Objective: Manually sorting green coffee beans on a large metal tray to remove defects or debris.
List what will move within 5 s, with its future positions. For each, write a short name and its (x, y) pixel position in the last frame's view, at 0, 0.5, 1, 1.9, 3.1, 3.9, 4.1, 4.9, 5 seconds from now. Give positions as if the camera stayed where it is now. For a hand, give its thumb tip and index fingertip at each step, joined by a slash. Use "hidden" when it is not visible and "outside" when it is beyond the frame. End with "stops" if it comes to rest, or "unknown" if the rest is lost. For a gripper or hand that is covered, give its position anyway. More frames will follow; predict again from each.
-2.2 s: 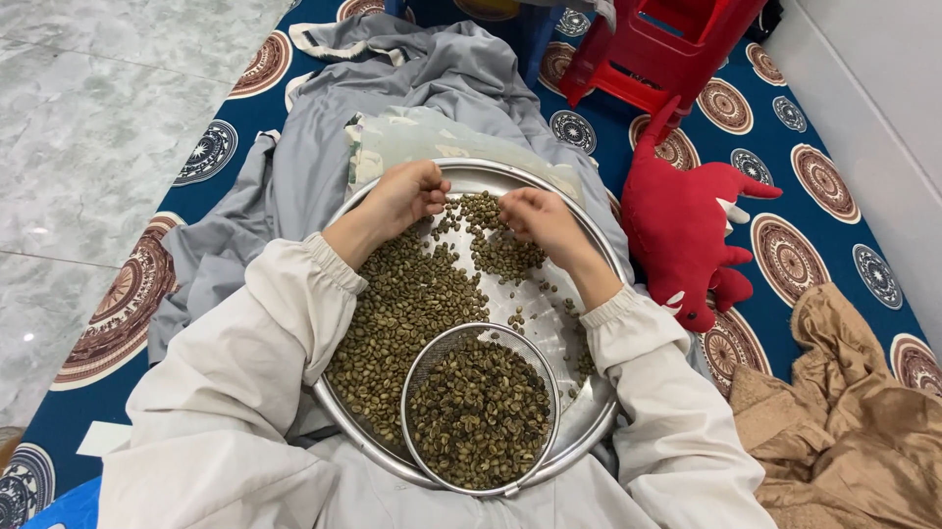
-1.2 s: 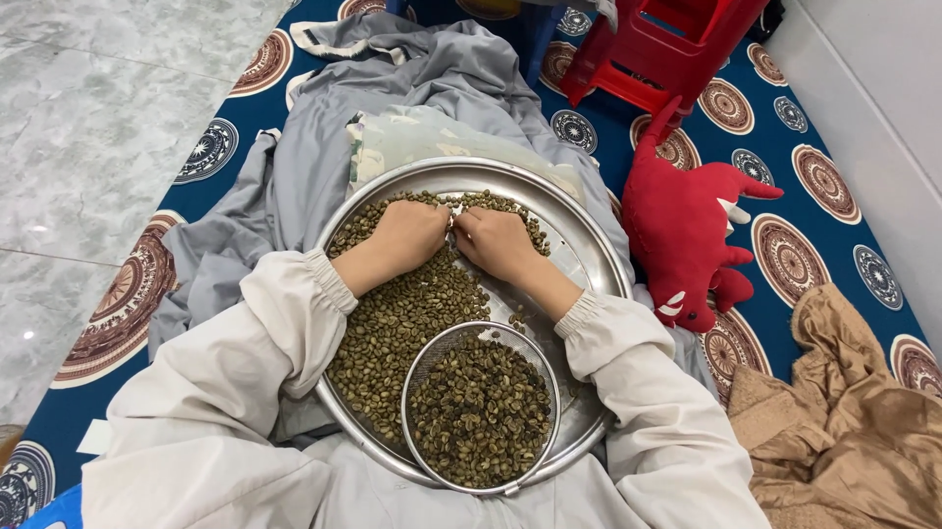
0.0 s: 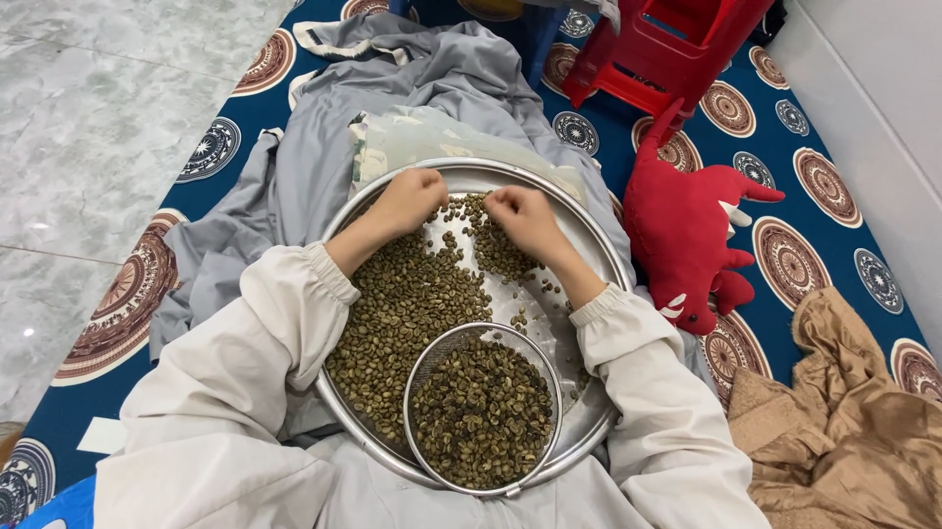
left hand: (441, 194)/(444, 206) (447, 216)/(448, 216) (444, 221)/(442, 218) (448, 210)/(439, 213) (445, 261)/(443, 259) (449, 240)/(453, 249) (449, 240)/(452, 247) (484, 259)/(492, 260) (484, 260)/(490, 259)
right hand: (488, 208)/(484, 205) (472, 225)/(465, 217) (473, 230)/(465, 226) (488, 209)/(483, 216) (479, 275)/(474, 272) (490, 278)/(476, 274) (493, 274)/(488, 270) (539, 275)/(533, 267) (544, 280)/(538, 276)

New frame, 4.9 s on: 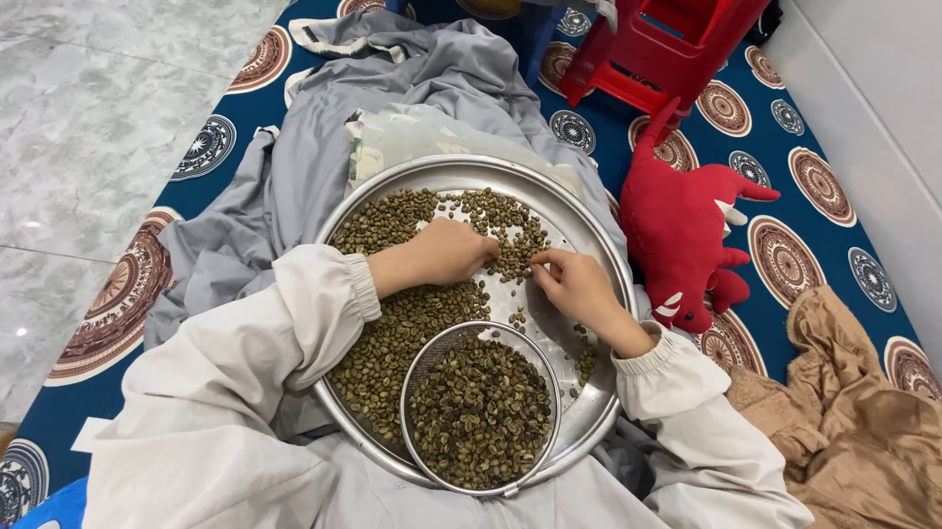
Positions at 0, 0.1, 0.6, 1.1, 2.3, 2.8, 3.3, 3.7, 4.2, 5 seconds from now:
left hand: (484, 256)/(491, 257) (483, 257)/(489, 256) (479, 246)/(479, 246) (483, 256)/(483, 256) (478, 266)/(474, 258) (471, 225)/(476, 238) (475, 261)/(473, 254) (474, 253)/(472, 250) (466, 222)/(476, 222) (478, 260)/(496, 269)
right hand: (539, 272)/(533, 264) (543, 277)/(537, 273) (542, 267)/(539, 259) (572, 234)/(567, 236) (531, 256)/(521, 249) (533, 235)/(524, 236) (525, 264)/(517, 250) (520, 256)/(517, 250) (546, 263)/(531, 257) (561, 243)/(553, 239)

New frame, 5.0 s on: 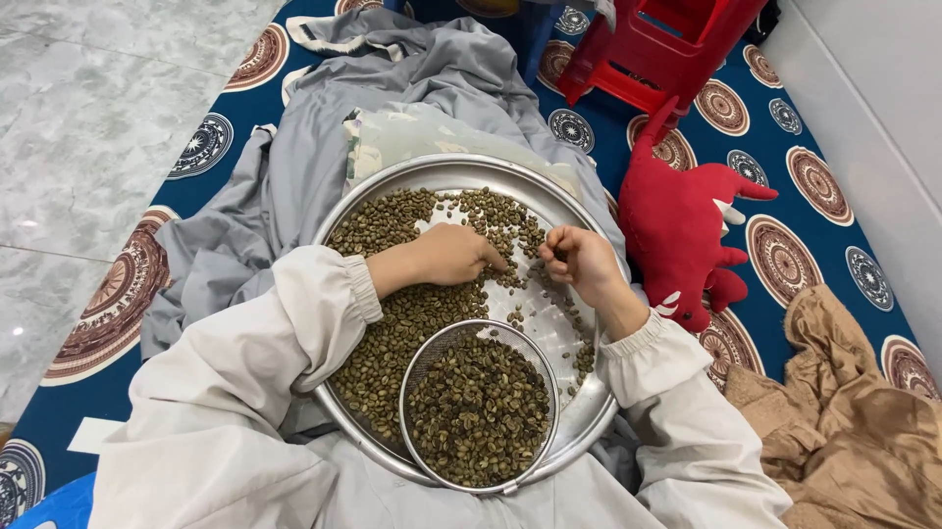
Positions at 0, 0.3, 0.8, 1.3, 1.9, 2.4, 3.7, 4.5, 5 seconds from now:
left hand: (479, 260)/(497, 269) (479, 252)/(496, 257) (476, 255)/(483, 261) (488, 269)/(490, 270) (487, 253)/(487, 252) (462, 177)/(462, 192) (460, 223)/(460, 217) (460, 236)/(458, 234) (470, 214)/(475, 228)
right hand: (561, 243)/(553, 240) (521, 266)/(516, 255) (512, 268)/(507, 261) (547, 231)/(535, 235) (517, 246)/(511, 240) (513, 262)/(492, 258) (520, 228)/(510, 237) (533, 211)/(532, 219) (505, 254)/(489, 252)

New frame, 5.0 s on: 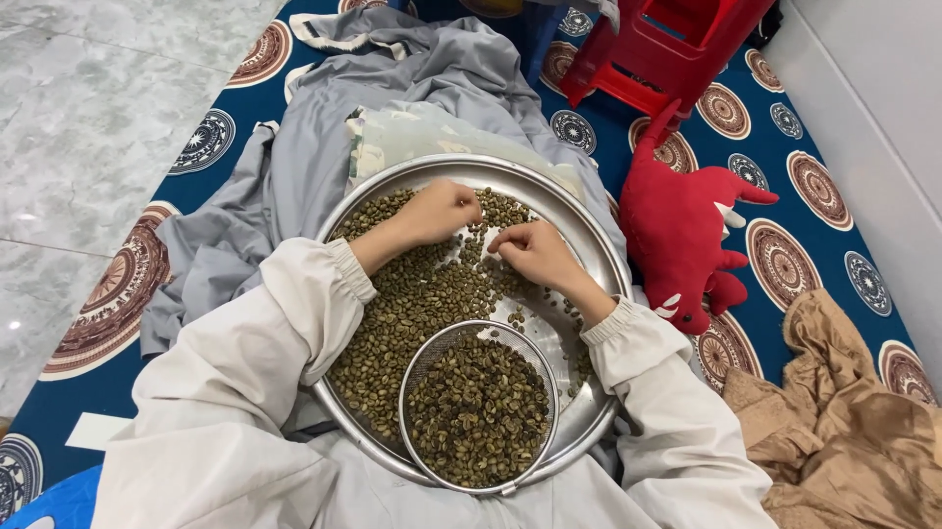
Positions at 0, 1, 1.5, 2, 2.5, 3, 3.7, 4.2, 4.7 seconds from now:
left hand: (472, 213)/(477, 227) (461, 222)/(463, 224) (463, 198)/(462, 204) (467, 231)/(475, 230) (469, 237)/(468, 232) (460, 190)/(456, 196) (480, 258)/(488, 259) (476, 237)/(483, 235) (483, 246)/(484, 243)
right hand: (507, 253)/(491, 252) (503, 233)/(498, 229) (504, 229)/(492, 222) (499, 236)/(492, 229) (500, 245)/(493, 239) (540, 212)/(540, 218) (524, 220)/(544, 238) (519, 242)/(518, 236) (506, 253)/(502, 246)

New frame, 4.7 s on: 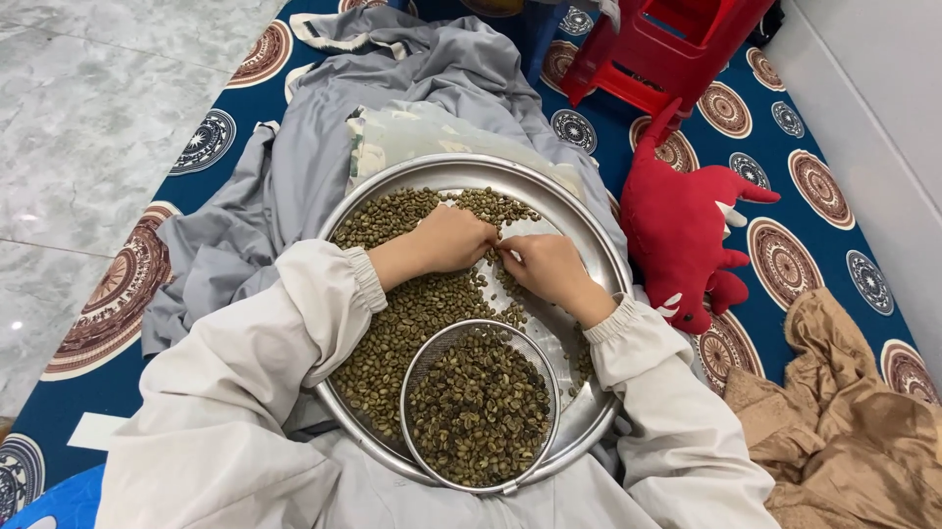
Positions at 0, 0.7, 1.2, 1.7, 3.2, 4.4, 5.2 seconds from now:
left hand: (484, 246)/(485, 243) (472, 203)/(475, 200) (496, 248)/(498, 249) (486, 213)/(485, 228) (464, 206)/(480, 211) (468, 240)/(472, 239) (465, 200)/(464, 203)
right hand: (507, 253)/(503, 246) (523, 230)/(516, 232) (556, 203)/(543, 205) (510, 255)/(505, 250) (575, 240)/(566, 243) (551, 168)/(556, 186) (503, 221)/(497, 224)

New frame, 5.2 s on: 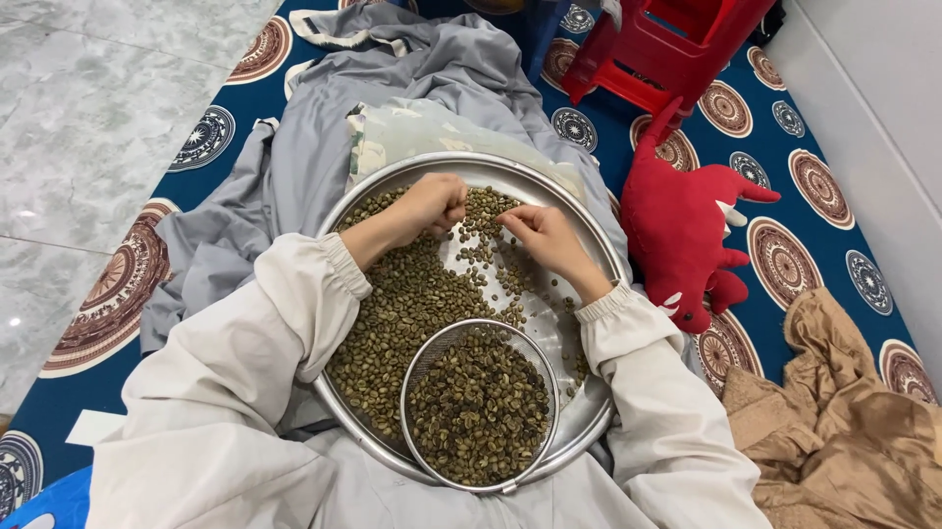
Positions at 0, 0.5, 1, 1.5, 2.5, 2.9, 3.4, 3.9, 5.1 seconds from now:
left hand: (463, 199)/(462, 201) (467, 226)/(471, 227) (467, 197)/(464, 208) (476, 233)/(474, 228) (451, 233)/(453, 231) (459, 189)/(456, 201) (448, 195)/(448, 206) (476, 208)/(481, 206) (475, 181)/(476, 189)
right hand: (502, 219)/(496, 222) (496, 228)/(491, 225) (532, 199)/(532, 205) (499, 247)/(495, 239) (545, 183)/(559, 194) (512, 215)/(502, 207) (508, 218)/(491, 212) (531, 182)/(533, 189) (568, 199)/(558, 201)

